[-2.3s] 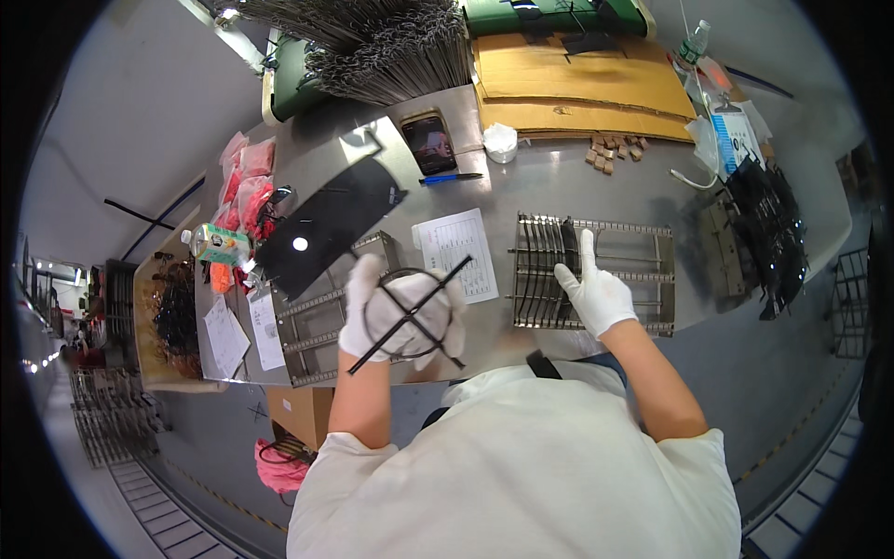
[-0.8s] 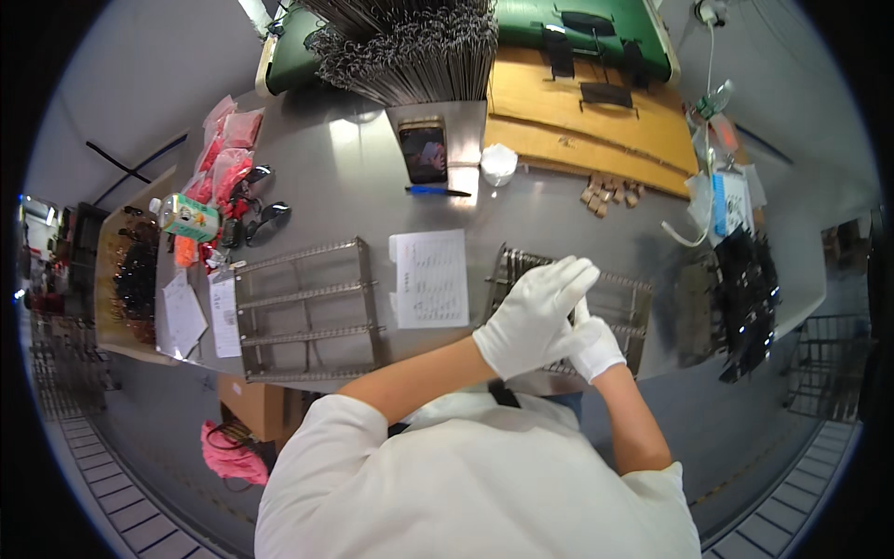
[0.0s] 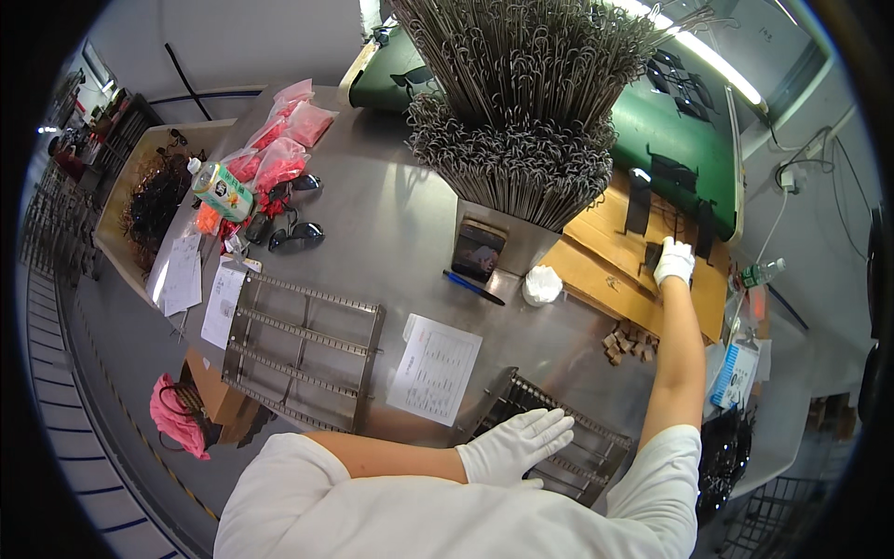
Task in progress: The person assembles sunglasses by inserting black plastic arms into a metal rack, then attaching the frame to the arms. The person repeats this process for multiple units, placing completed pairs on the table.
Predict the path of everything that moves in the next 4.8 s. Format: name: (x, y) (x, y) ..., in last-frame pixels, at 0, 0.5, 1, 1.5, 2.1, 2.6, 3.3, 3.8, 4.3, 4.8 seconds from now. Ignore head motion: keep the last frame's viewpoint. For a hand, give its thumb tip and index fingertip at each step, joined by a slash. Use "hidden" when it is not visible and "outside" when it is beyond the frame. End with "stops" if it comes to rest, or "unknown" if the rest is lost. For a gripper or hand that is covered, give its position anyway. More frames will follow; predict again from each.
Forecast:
black cross-shaped plastic sprue: (676, 218) (673, 467) outside (355, 401) (363, 419) (438, 527) (326, 414) outside (364, 466) (418, 490)
dark shield lens: (658, 257) (629, 531) (597, 520) (572, 510) (551, 513) hidden hidden hidden hidden hidden
dark shield lens: (637, 205) (667, 465) (665, 506) (486, 315) (469, 341) (521, 512) (570, 488) hidden hidden hidden
dark shield lens: (673, 172) (717, 384) outside (252, 205) (272, 240) (473, 363) (332, 248) (568, 529) (593, 526) (573, 521)
dark shield lens: (705, 231) (689, 437) outside (229, 520) (250, 535) outside (219, 470) (423, 504) (325, 383) (384, 361)
left hand: (540, 480)/(569, 431) (564, 470)/(590, 414) (619, 503)/(681, 485) (344, 482)/(336, 325) (354, 470)/(365, 341) (394, 495)/(470, 491) (281, 454)/(360, 369) (415, 475)/(499, 482) (304, 404)/(397, 463) (397, 380)/(449, 435)
right hand: (666, 264)/(667, 242) (630, 467)/(644, 457) (577, 448)/(587, 428) (575, 451)/(568, 427) (532, 446)/(579, 418) (514, 483)/(514, 431) (549, 442)/(552, 426) (511, 477)/(575, 413) (579, 448)/(549, 458) (548, 447)/(598, 417)

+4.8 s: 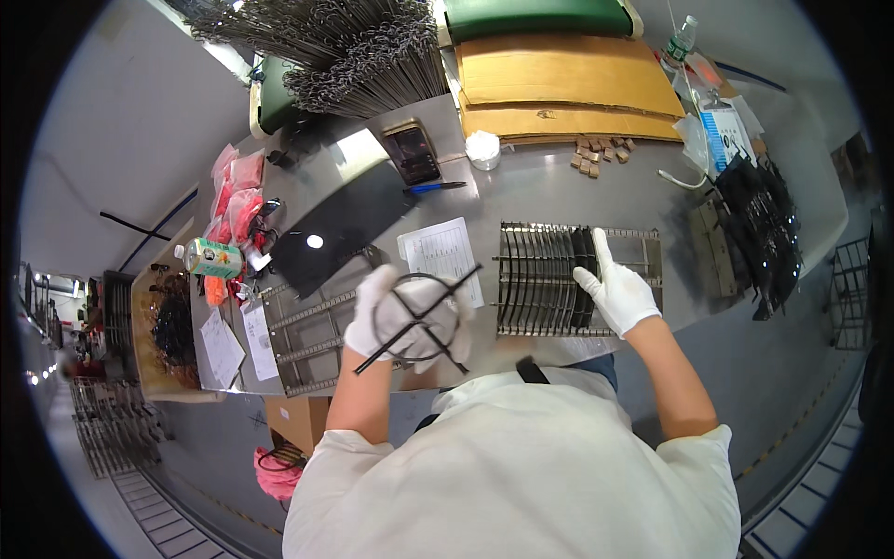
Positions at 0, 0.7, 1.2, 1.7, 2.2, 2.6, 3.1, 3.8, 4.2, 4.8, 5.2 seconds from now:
black cross-shaped plastic sprue: hidden hidden hidden hidden hidden hidden hidden (776, 222) (625, 218) (552, 195) (356, 225)
dark shield lens: (339, 226) (628, 261) (600, 275) (596, 277) (596, 277) (596, 277) (596, 277) (596, 277) hidden hidden hidden
dark shield lens: hidden hidden hidden hidden hidden hidden hidden (779, 272) (669, 315) (615, 240) (603, 271)
dark shield lens: hidden hidden hidden hidden hidden hidden hidden hidden (608, 214) (510, 165) (417, 131)
dark shield lens: hidden hidden hidden hidden hidden hidden hidden hidden (595, 76) (510, 55) (238, 147)
dark shield lens: hidden hidden hidden hidden hidden hidden hidden hidden hidden (480, 279) (283, 349)
pair of dark oval lenses: (291, 150) (291, 150) (291, 150) (296, 138) (290, 174) (291, 229) (286, 238) stops
left hand: (380, 260)/(457, 291) (194, 332)/(209, 293) (224, 210)/(239, 196) (290, 160)/(265, 151) (269, 182)/(270, 180) (263, 245)/(266, 242) (256, 253)/(266, 250) (283, 219)/(276, 209) (604, 211)/(599, 146) (600, 216)/(596, 141) (365, 257)/(312, 151)
right hand: (575, 275)/(606, 226) (628, 251)/(607, 275) (589, 272)/(592, 267) (605, 260)/(625, 222) (629, 257)/(643, 223) (747, 238)/(766, 215) (746, 267)/(762, 234) (773, 259)/(786, 228) (680, 317)/(679, 279) (626, 267)/(624, 219) (605, 273)/(590, 272)

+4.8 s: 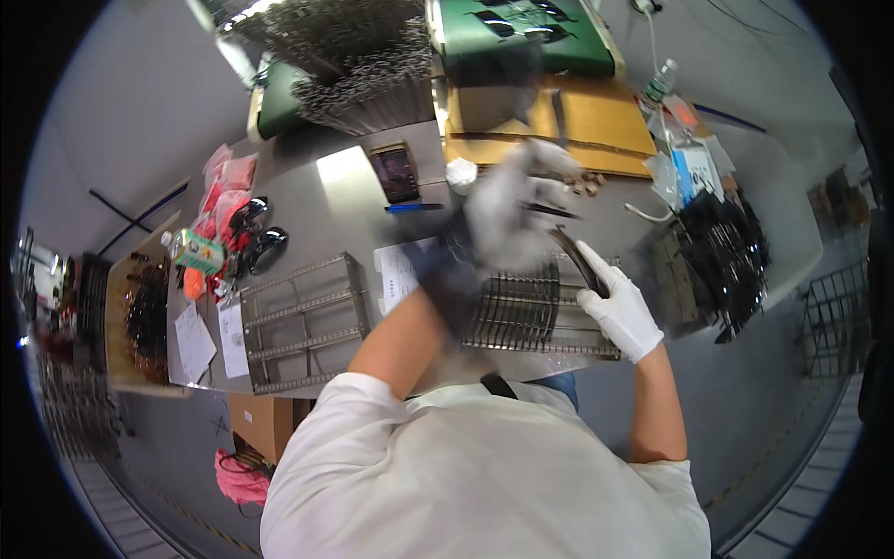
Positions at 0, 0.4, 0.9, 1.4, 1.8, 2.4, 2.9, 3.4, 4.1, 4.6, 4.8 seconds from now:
black cross-shaped plastic sprue: (520, 210) (346, 217) (479, 263) (395, 277) (368, 280) (405, 336) (383, 319) (493, 361) hidden hidden hidden
dark shield lens: (580, 263) (568, 295) hidden hidden hidden hidden hidden hidden hidden hidden hidden
dark shield lens: (485, 181) (410, 143) (545, 202) (595, 286) (570, 296) hidden hidden hidden hidden hidden hidden
dark shield lens: (496, 87) (257, 131) (397, 155) (381, 156) (344, 159) (535, 270) (579, 296) hidden hidden hidden hidden
dark shield lens: (450, 279) (266, 319) (363, 318) (281, 281) (254, 294) (339, 220) (306, 223) (542, 273) (587, 298) hidden hidden
left hand: (561, 231)/(562, 166) (352, 245)/(317, 148) (512, 287)/(512, 203) (369, 308)/(420, 223) (330, 302)/(374, 219) (331, 300)/(440, 323) (316, 279)/(421, 316) (530, 333)/(516, 377) (191, 279)/(204, 258) (599, 321)/(599, 258) (599, 327)/(600, 269)
right hand: (588, 287)/(590, 245) (569, 295)/(556, 296) (559, 299)/(602, 225) (597, 289)/(582, 282) (560, 302)/(572, 293) (559, 309)/(543, 295) (578, 301)/(569, 310) (556, 311)/(563, 229) (587, 294)/(571, 306) (654, 266)/(669, 246) (707, 286)/(727, 259)

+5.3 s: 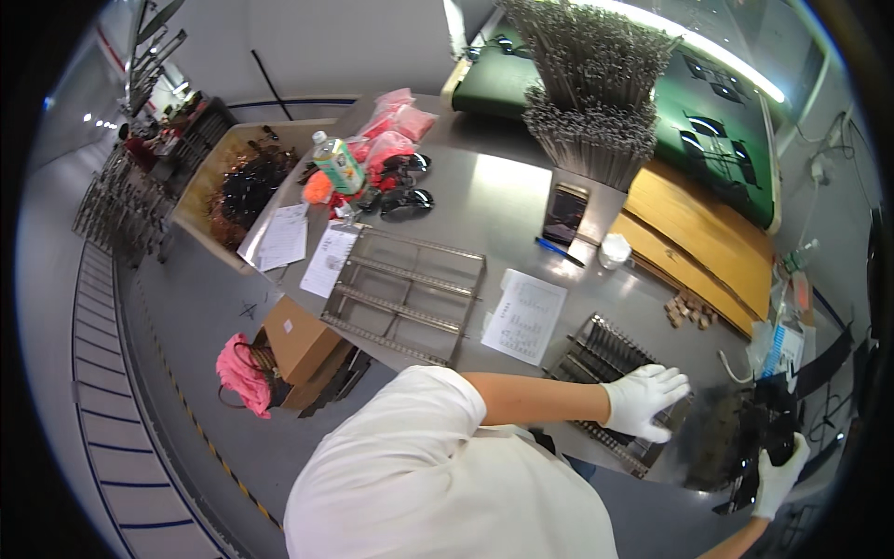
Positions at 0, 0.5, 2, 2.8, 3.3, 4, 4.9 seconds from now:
black cross-shaped plastic sprue: (817, 416) (701, 322) (587, 259) (633, 401) (586, 330) (623, 416) (560, 357)
dark shield lens: (779, 440) (689, 413) (657, 416) (689, 411) (689, 411) hidden hidden
dark shield lens: hidden (620, 349) (668, 240) (665, 402) (661, 416) hidden hidden
dark shield lens: hidden (667, 217) (587, 135) (685, 286) (647, 225) (694, 362) (659, 422)
dark shield lens: hidden (744, 279) (471, 297) (569, 324) (517, 260) (616, 303) (557, 237)
left hand: (662, 432)/(687, 382) (702, 352)/(724, 289) (582, 271)/(597, 189) (628, 412)/(663, 393) (553, 308)/(620, 292) (634, 369)/(648, 416) (566, 288)/(583, 371)
right hand: (770, 456)/(796, 432) (712, 414)/(725, 384) (660, 406)/(658, 393) (641, 445)/(644, 377) (661, 418)/(645, 411) (653, 408)/(708, 356) (661, 422)/(644, 425)

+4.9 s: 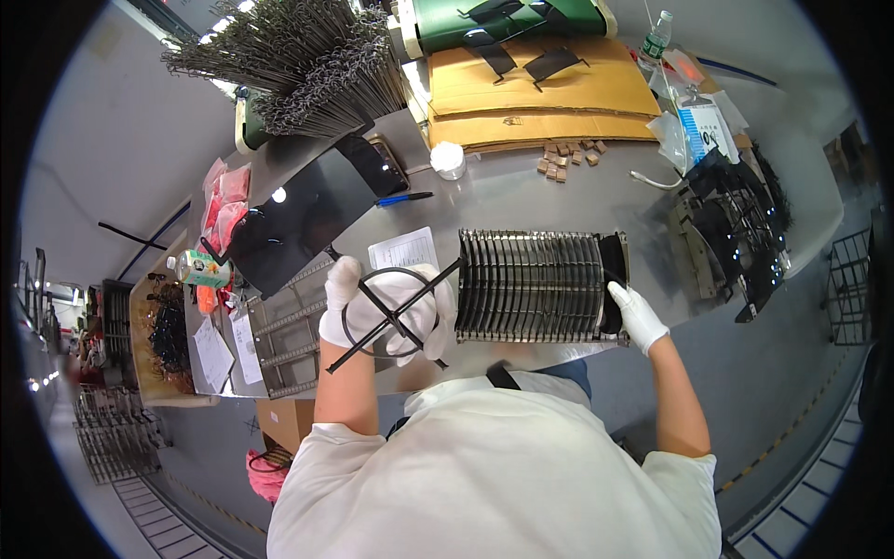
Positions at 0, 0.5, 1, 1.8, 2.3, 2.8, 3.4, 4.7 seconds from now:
black cross-shaped plastic sprue: (393, 317) (447, 305) (354, 364) hidden hidden hidden hidden hidden
black cross-shaped plastic sprue: hidden hidden hidden hidden hidden (771, 163) (694, 257) (609, 285)
dark shield lens: (304, 221) (385, 192) (631, 238) (615, 278) hidden hidden hidden hidden
dark shield lens: hidden hidden hidden hidden (730, 226) (749, 238) hidden hidden
dark shield lens: hidden hidden hidden hidden hidden (726, 109) (665, 122) (655, 244)
dark shield lens: hidden hidden hidden hidden hidden (765, 75) (779, 245) (590, 130)
dark shield lens: hidden hidden hidden hidden hidden (799, 219) (671, 380) (466, 287)
left hand: (333, 261)/(445, 307) (431, 227)/(500, 303) (370, 352)/(407, 334) (597, 281)/(589, 226) unknown
right hand: (610, 282)/(600, 291) (596, 273)/(617, 223) (623, 259)/(607, 235) (625, 260)/(637, 248) (720, 260)/(736, 223) (737, 256)/(752, 203) (637, 268)/(649, 239) (644, 288)/(639, 240)

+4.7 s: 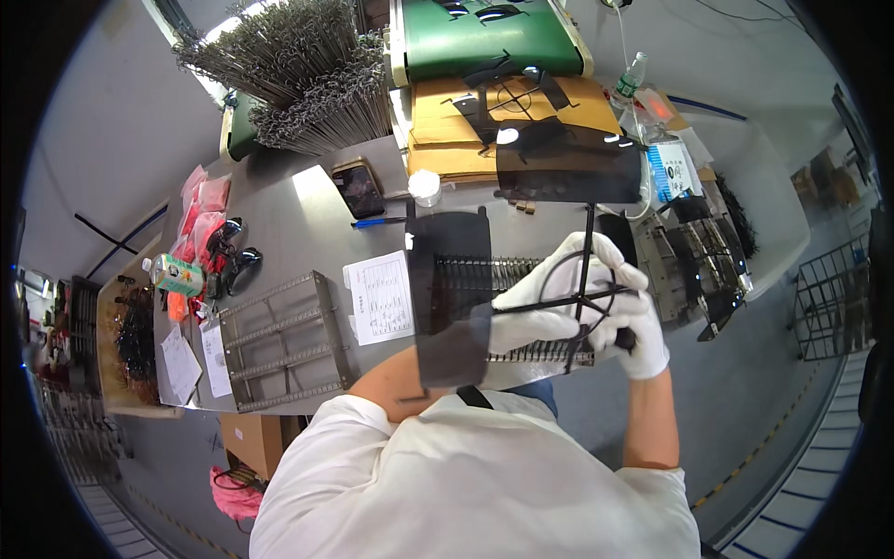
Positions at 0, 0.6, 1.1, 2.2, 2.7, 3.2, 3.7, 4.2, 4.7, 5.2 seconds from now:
black cross-shaped plastic sprue: (580, 298) (523, 254) (550, 270) (533, 297) (521, 368) hidden hidden hidden hidden hidden
dark shield lens: (620, 266) (597, 301) hidden hidden hidden hidden hidden hidden hidden hidden
dark shield lens: (568, 164) (541, 141) (564, 175) (594, 302) hidden hidden hidden hidden hidden hidden
dark shield lens: (451, 298) (402, 219) (466, 210) (499, 190) (531, 295) (608, 303) (609, 304) (610, 305) (589, 303) (589, 303)
thin hooked metal rod: hidden hidden hidden hidden hidden hidden hidden hidden (139, 145) (358, 243)
left hand: (592, 317)/(620, 257) (513, 238)/(562, 211) (555, 240)/(584, 249) (542, 236)/(570, 311) (577, 351)/(545, 381) (111, 274)/(126, 232) (278, 31)/(258, 26) (264, 25)/(258, 25) (85, 126)/(89, 110) (369, 237)/(372, 240)
right hand: (609, 306)/(605, 264) (594, 301)/(576, 311) (592, 300)/(623, 256) (591, 308)/(603, 293) (573, 325)/(566, 252) (614, 301)/(598, 305) (604, 301)/(608, 301) (604, 305)/(608, 301) (592, 288)/(616, 243) (475, 338)/(450, 294)

